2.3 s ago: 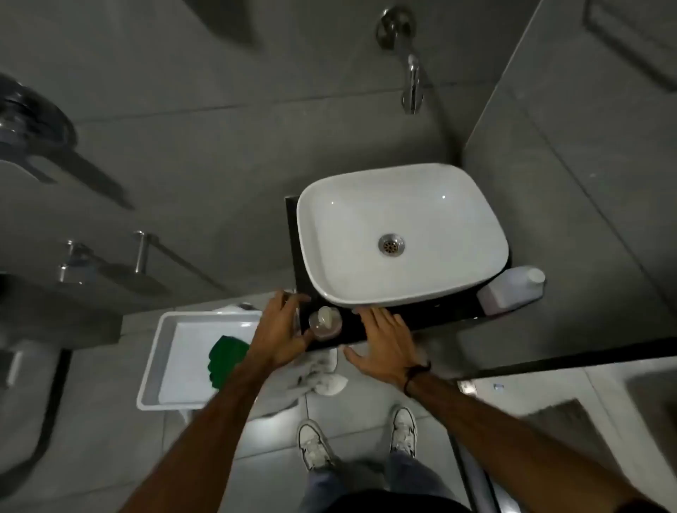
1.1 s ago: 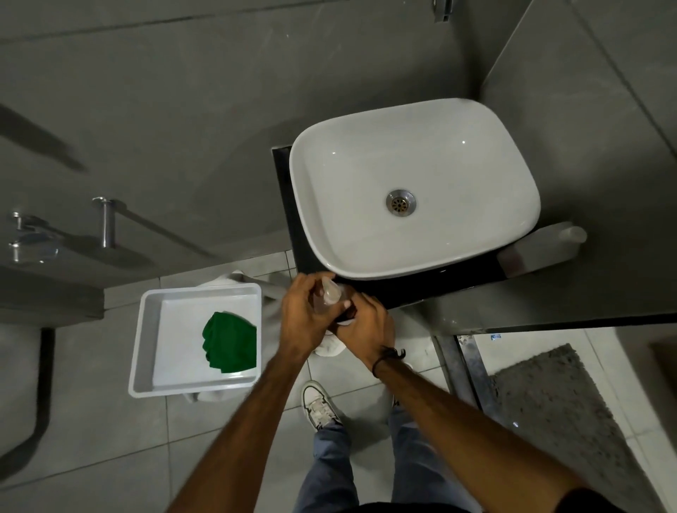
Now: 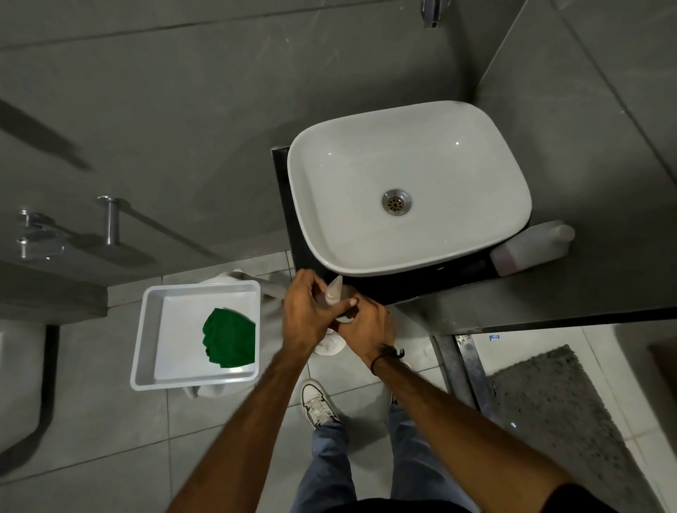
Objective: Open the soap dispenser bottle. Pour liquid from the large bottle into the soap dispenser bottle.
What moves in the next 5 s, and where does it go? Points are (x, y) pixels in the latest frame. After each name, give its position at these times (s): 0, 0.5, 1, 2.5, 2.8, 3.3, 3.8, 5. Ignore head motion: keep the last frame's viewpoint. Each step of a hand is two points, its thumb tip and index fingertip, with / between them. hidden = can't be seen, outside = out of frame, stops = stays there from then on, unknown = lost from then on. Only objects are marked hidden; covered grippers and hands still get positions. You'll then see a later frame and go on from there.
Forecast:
white dispenser pump with tube: (334, 290) (323, 294) (301, 287) (377, 284) (373, 289) stops
large white refill bottle: (531, 248) (531, 248) (531, 248) (537, 248) (537, 255) (521, 289) (514, 304) (534, 329)
small white bottle cap: (565, 233) (565, 233) (565, 233) (565, 233) (564, 241) (523, 276) (504, 291) hidden
left hand: (354, 302)/(325, 291) (346, 301)/(318, 295) (326, 291)/(306, 281) (411, 281)/(407, 291) (409, 290)/(409, 296) (533, 283)/(516, 271) (544, 310)/(490, 310) (465, 283)/(475, 271)
right hand: (327, 318)/(344, 300) (321, 317)/(341, 295) (317, 318)/(343, 288) (521, 259)/(552, 250) (523, 268)/(552, 259) (514, 312)/(527, 281) (512, 328)/(523, 295) (526, 348)/(544, 319)

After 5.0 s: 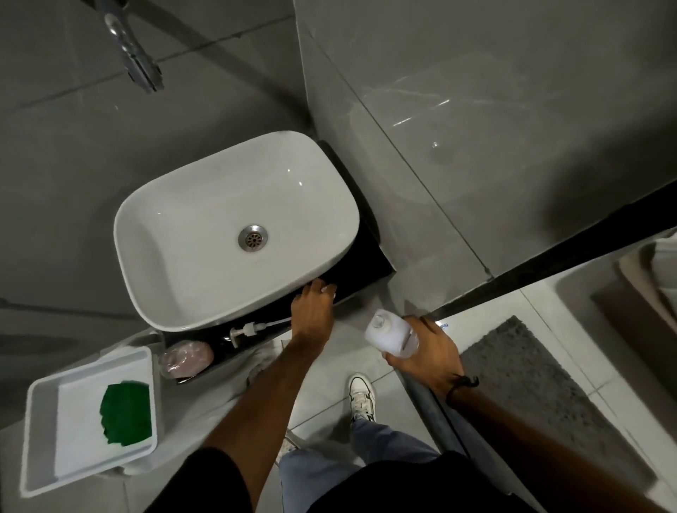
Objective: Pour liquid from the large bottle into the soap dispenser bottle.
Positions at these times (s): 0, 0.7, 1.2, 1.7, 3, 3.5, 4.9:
small clear soap dispenser bottle: (187, 359) (187, 359) (189, 357) (177, 375) (168, 388) (174, 384) (185, 360)
large white refill bottle: (391, 334) (285, 363) (175, 394) (99, 441) (48, 501) (57, 493) (121, 434)
left hand: (322, 304)/(332, 289) (233, 385)/(224, 397) (194, 375)/(171, 355) (179, 398)/(160, 360) (169, 415)/(147, 375) (176, 412)/(154, 371) (187, 383)/(172, 350)
right hand: (383, 356)/(401, 321) (311, 370)/(315, 329) (248, 381)/(249, 338) (214, 389)/(213, 351) (200, 415)/(201, 365) (211, 414)/(210, 363) (222, 391)/(234, 348)

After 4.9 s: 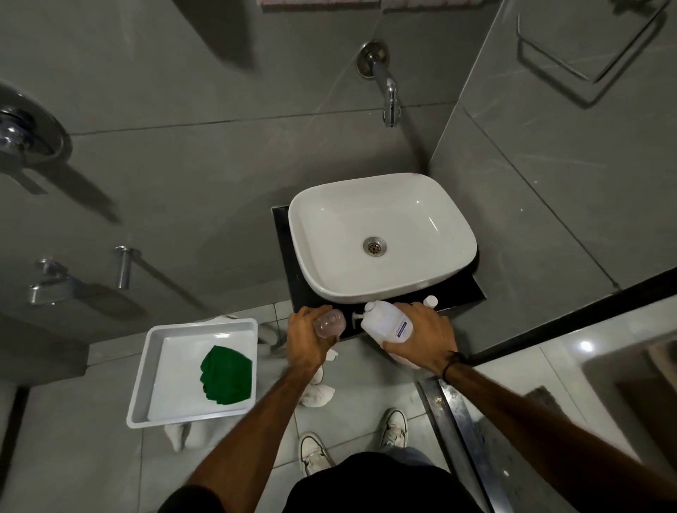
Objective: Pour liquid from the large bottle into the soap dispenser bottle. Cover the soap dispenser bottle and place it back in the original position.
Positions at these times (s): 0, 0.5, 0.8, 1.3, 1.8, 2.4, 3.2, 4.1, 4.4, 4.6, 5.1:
white dispenser pump with tube: (358, 317) (358, 317) (358, 317) (358, 317) (358, 317) (358, 317) (358, 317) (380, 327) (305, 307) (295, 303) (314, 318)
large white refill bottle: (388, 326) (411, 335) (455, 337) (487, 342) (475, 337) (473, 334) (484, 307) (475, 281) stops
small white bottle cap: (431, 303) (431, 303) (431, 303) hidden hidden hidden (493, 287) (494, 265) stops
left hand: (340, 338)/(331, 309) (321, 355)/(298, 335) (377, 362)/(367, 363) (437, 311)/(441, 303) (479, 321)/(465, 320) (474, 324)/(463, 314) (424, 320)/(419, 300) (401, 335)/(397, 317) (334, 311)/(319, 293) (320, 305)/(301, 290) (326, 320)/(318, 298)
right hand: (383, 344)/(391, 315) (404, 345)/(417, 318) (448, 346)/(463, 325) (489, 358)/(494, 328) (480, 354)/(481, 330) (481, 356)/(481, 328) (484, 319)/(494, 301) (453, 325)/(475, 315) (395, 349)/(403, 333) (371, 346)/(380, 330) (312, 345)/(331, 315)

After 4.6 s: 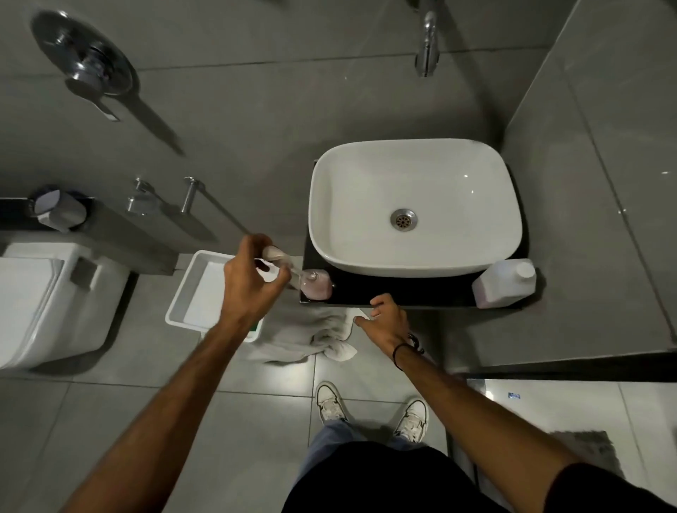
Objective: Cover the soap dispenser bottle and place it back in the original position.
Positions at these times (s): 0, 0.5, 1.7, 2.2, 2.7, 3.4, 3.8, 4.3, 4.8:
small clear soap dispenser bottle: (316, 285) (320, 286) (316, 296) (316, 298) (317, 301) (318, 306) (320, 307) stops
white dispenser pump with tube: (277, 257) (308, 275) (284, 286) (288, 284) (288, 289) (288, 294) (289, 294) (287, 296) (288, 300)
left hand: (289, 265)/(270, 245) (313, 281)/(310, 259) (289, 296)/(295, 283) (294, 289)/(295, 282) (291, 301)/(303, 283) (293, 305)/(304, 286) (294, 305)/(300, 294) (291, 307)/(301, 294) (295, 311)/(300, 295)
right hand: (353, 320)/(371, 307) (300, 301)/(329, 279) (303, 318)/(320, 280) (301, 319)/(321, 282) (302, 322)/(321, 289) (302, 327)/(324, 294) (305, 329)/(324, 295) (301, 329)/(322, 296) (302, 335)/(322, 301)

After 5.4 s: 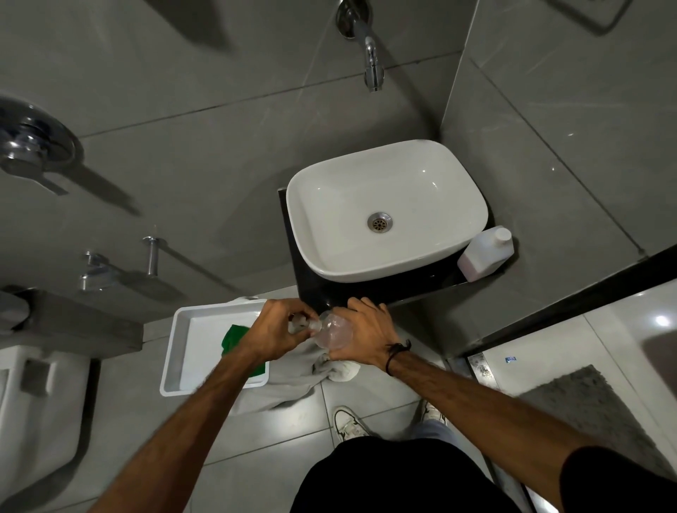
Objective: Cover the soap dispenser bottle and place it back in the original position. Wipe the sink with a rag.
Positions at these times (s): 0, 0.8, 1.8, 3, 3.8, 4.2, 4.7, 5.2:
small clear soap dispenser bottle: (334, 331) (324, 306) (322, 300) stops
white dispenser pump with tube: (306, 325) (313, 299) (316, 290) stops
large white refill bottle: (486, 255) (486, 255) (489, 253) (182, 346) stops
small white bottle cap: (502, 236) (502, 236) (502, 236) (168, 340) stops
green rag: (241, 348) (241, 348) (241, 348) (241, 348) (249, 344) (254, 348) (378, 340) (487, 250)
left hand: (316, 332)/(316, 320) (322, 315)/(314, 295) (322, 319)/(296, 305) (199, 337)/(167, 341) (247, 348)/(232, 340) (247, 353)/(241, 348) (369, 346)/(361, 339) (328, 320)/(295, 290)
right hand: (326, 357)/(336, 319) (334, 334)/(340, 292) (479, 269)/(501, 252) (331, 357)/(350, 301) (345, 352)/(355, 311) (339, 341)/(348, 299) (378, 339)/(374, 331) (493, 265)/(488, 242)

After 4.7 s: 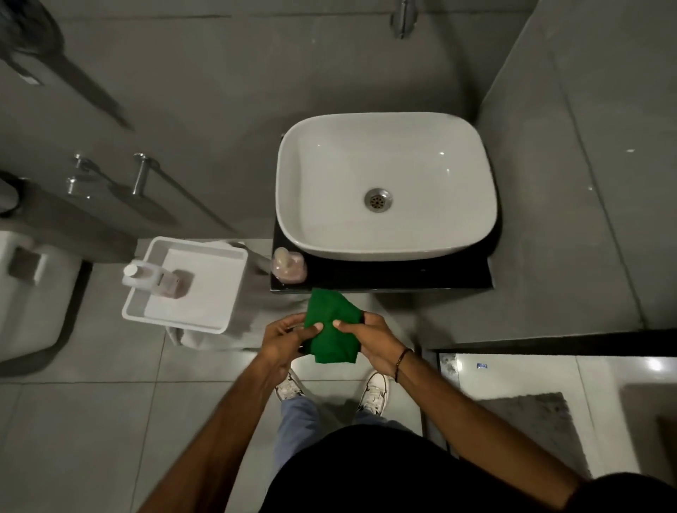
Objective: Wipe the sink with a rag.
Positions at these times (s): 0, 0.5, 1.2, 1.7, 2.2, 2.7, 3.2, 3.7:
small clear soap dispenser bottle: (291, 269) (291, 269) (231, 283) (231, 281) (289, 268) stops
white dispenser pump with tube: (282, 259) (282, 259) (216, 275) (216, 271) (280, 258) stops
green rag: (333, 326) (482, 261) (337, 283) (291, 281) (460, 277) (440, 283) (286, 325) (207, 289)
left hand: (321, 330)/(317, 320) (290, 291)/(264, 252) (244, 293)/(221, 276) (243, 295)/(222, 271) (292, 285)/(280, 260) (290, 298)/(264, 289) (279, 323)/(271, 306) (201, 284)/(193, 279)
right hand: (332, 326)/(332, 315) (481, 280)/(485, 253) (328, 310)/(330, 273) (305, 299)/(279, 276) (468, 297)/(452, 262) (437, 313)/(435, 284) (290, 322)/(296, 310) (311, 322)/(340, 272)

